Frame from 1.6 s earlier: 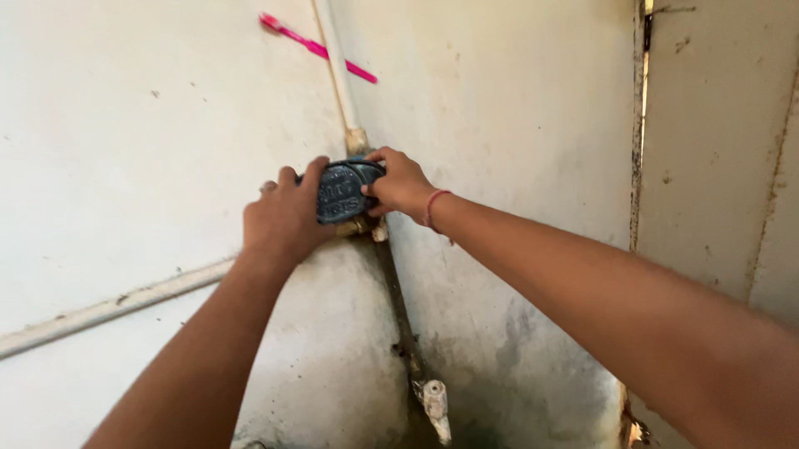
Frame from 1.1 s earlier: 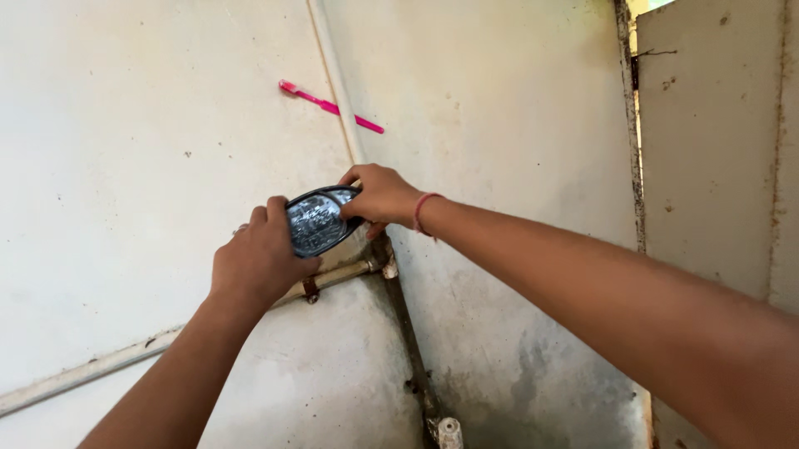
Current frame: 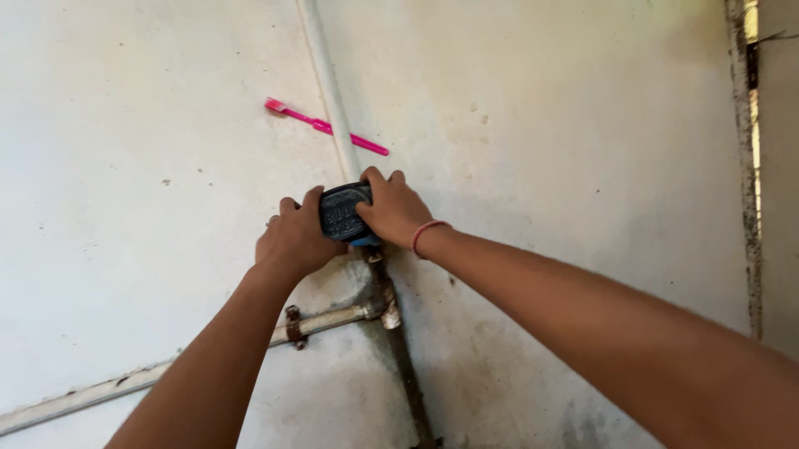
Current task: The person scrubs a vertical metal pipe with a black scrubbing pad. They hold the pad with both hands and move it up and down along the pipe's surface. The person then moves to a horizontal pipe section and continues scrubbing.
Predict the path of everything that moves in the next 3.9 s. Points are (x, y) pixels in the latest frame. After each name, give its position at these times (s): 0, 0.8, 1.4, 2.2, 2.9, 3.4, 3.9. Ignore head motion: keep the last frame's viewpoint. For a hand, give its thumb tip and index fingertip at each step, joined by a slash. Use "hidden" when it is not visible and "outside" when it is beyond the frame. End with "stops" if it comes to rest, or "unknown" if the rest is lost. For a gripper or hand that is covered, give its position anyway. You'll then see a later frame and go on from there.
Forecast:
black oval scrubbing pad: (348, 212) (361, 204) (367, 201) (368, 199) (359, 200) stops
left hand: (347, 253)/(316, 190) (354, 199)/(320, 190) (362, 188)/(328, 189) (362, 189)/(331, 191) (352, 194)/(328, 204) stops
right hand: (360, 208)/(366, 180) (366, 199)/(383, 174) (376, 198)/(391, 170) (374, 195)/(389, 167) (369, 197)/(381, 164) stops

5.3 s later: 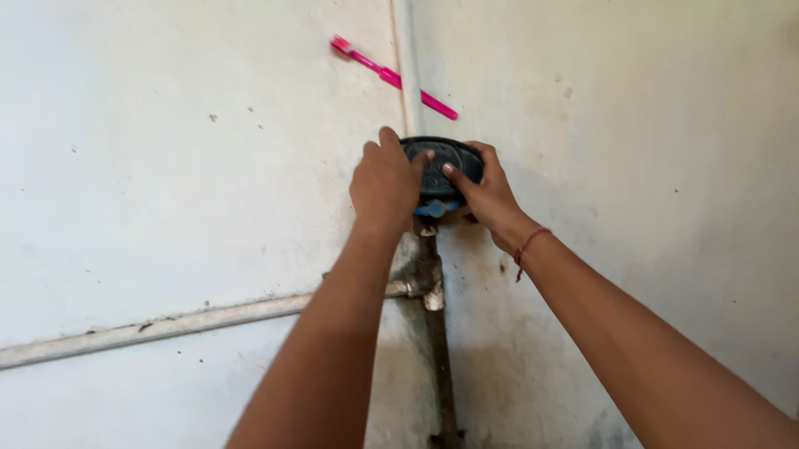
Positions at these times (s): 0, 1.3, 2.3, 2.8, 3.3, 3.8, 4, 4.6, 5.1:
left hand: (430, 153)/(392, 148) (414, 153)/(386, 161) (417, 152)/(388, 159) (414, 153)/(386, 161) (415, 153)/(387, 161) (431, 149)/(396, 146) (415, 153)/(386, 161) stops
right hand: (445, 167)/(462, 149) (436, 160)/(453, 133) (436, 158)/(455, 132) (435, 160)/(453, 134) (437, 160)/(456, 135) (449, 167)/(463, 154) (435, 157)/(455, 129) (440, 162)/(455, 140) (443, 163)/(458, 144)

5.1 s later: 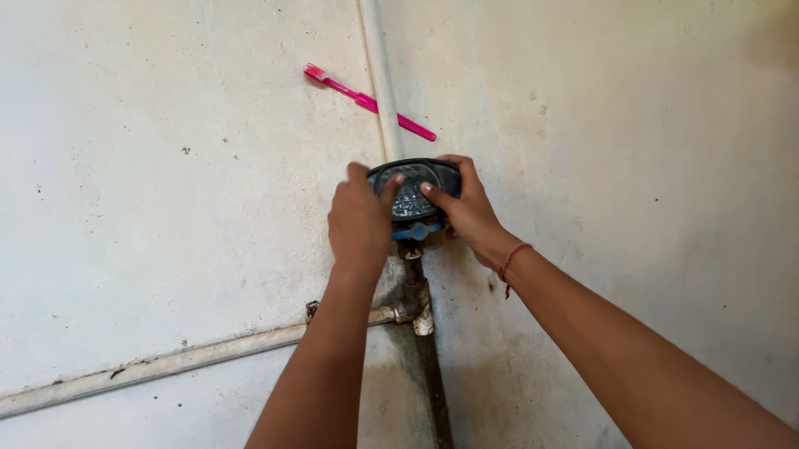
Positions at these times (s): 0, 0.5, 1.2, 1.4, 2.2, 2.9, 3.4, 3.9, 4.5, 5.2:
left hand: (401, 177)/(368, 184) (399, 178)/(366, 183) (396, 176)/(366, 177) (385, 177)/(364, 184) (381, 182)/(361, 189) (385, 178)/(364, 186) (385, 177)/(362, 183) (386, 179)/(365, 187) (391, 177)/(368, 183) (410, 169)/(383, 169)
right hand: (424, 187)/(438, 166) (420, 185)/(435, 161) (425, 184)/(440, 163) (417, 181)/(432, 153) (417, 183)/(429, 153) (421, 181)/(432, 154) (416, 179)/(430, 152) (415, 179)/(430, 150) (424, 186)/(440, 161) (437, 188)/(457, 174)

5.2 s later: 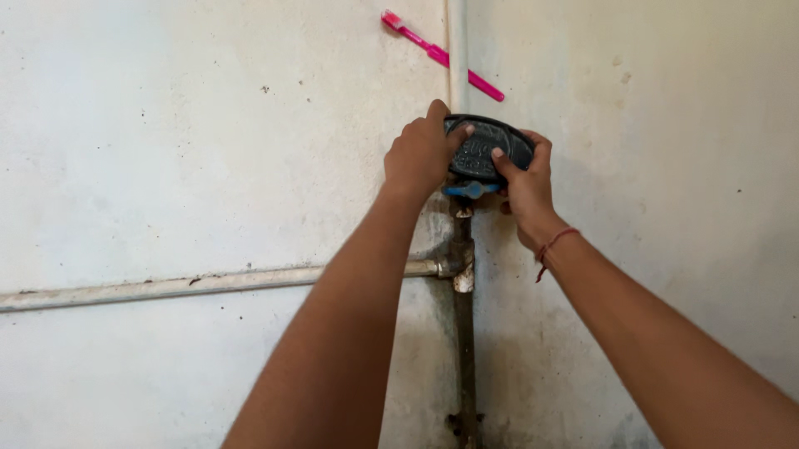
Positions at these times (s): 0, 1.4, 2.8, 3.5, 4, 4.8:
black oval scrubbing pad: (486, 148) (466, 145) (478, 147) (466, 144) (464, 144) (477, 147)
left hand: (471, 127)/(443, 125) (444, 133)/(421, 138) (459, 129)/(433, 132) (447, 132)/(424, 140) (443, 136)/(422, 146) (460, 133)/(433, 134)
right hand: (495, 150)/(517, 138) (475, 136)/(491, 108) (488, 149)/(509, 129) (481, 139)/(493, 113) (476, 141)/(491, 111) (489, 151)/(508, 134)

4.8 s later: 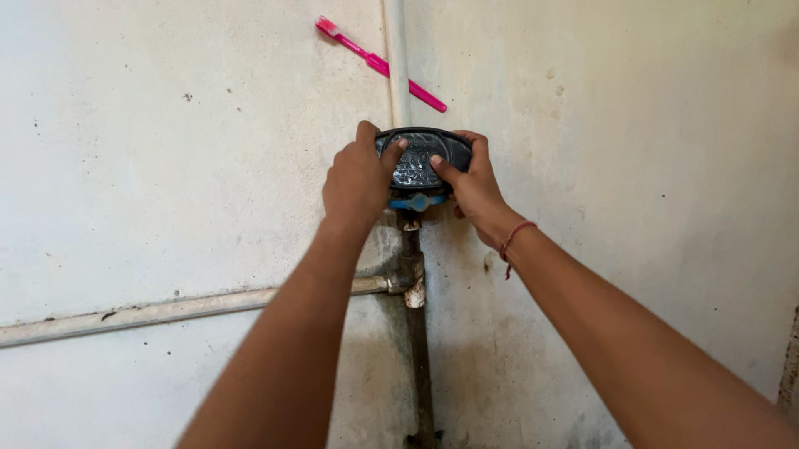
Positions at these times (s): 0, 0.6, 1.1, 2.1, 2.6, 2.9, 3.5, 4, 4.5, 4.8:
right hand: (434, 162)/(453, 144) (435, 159)/(453, 139) (436, 160)/(454, 140) (439, 162)/(456, 146) (439, 164)/(457, 147) (430, 155)/(446, 132) (436, 160)/(453, 142) (439, 158)/(457, 143) (437, 160)/(455, 142) (424, 149)/(441, 121)

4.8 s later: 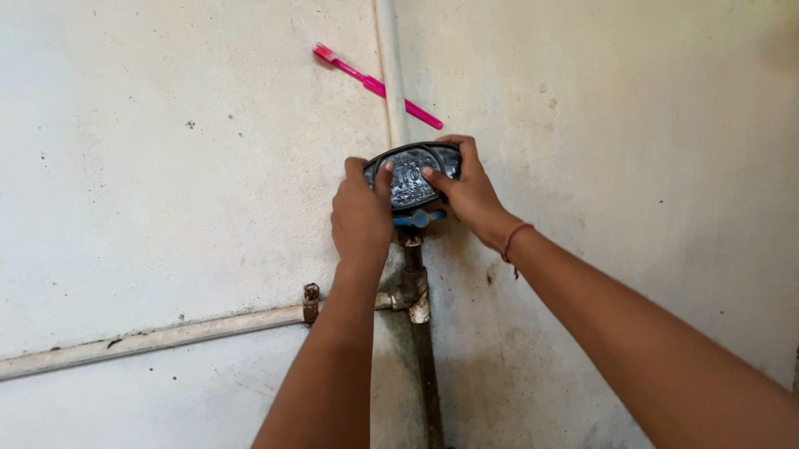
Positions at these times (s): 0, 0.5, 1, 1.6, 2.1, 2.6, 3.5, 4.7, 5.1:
right hand: (421, 166)/(437, 137) (432, 175)/(448, 150) (429, 171)/(446, 148) (425, 169)/(440, 144) (426, 171)/(442, 149) (426, 171)/(441, 147) (435, 175)/(453, 157) (426, 171)/(442, 149) (428, 170)/(442, 148)

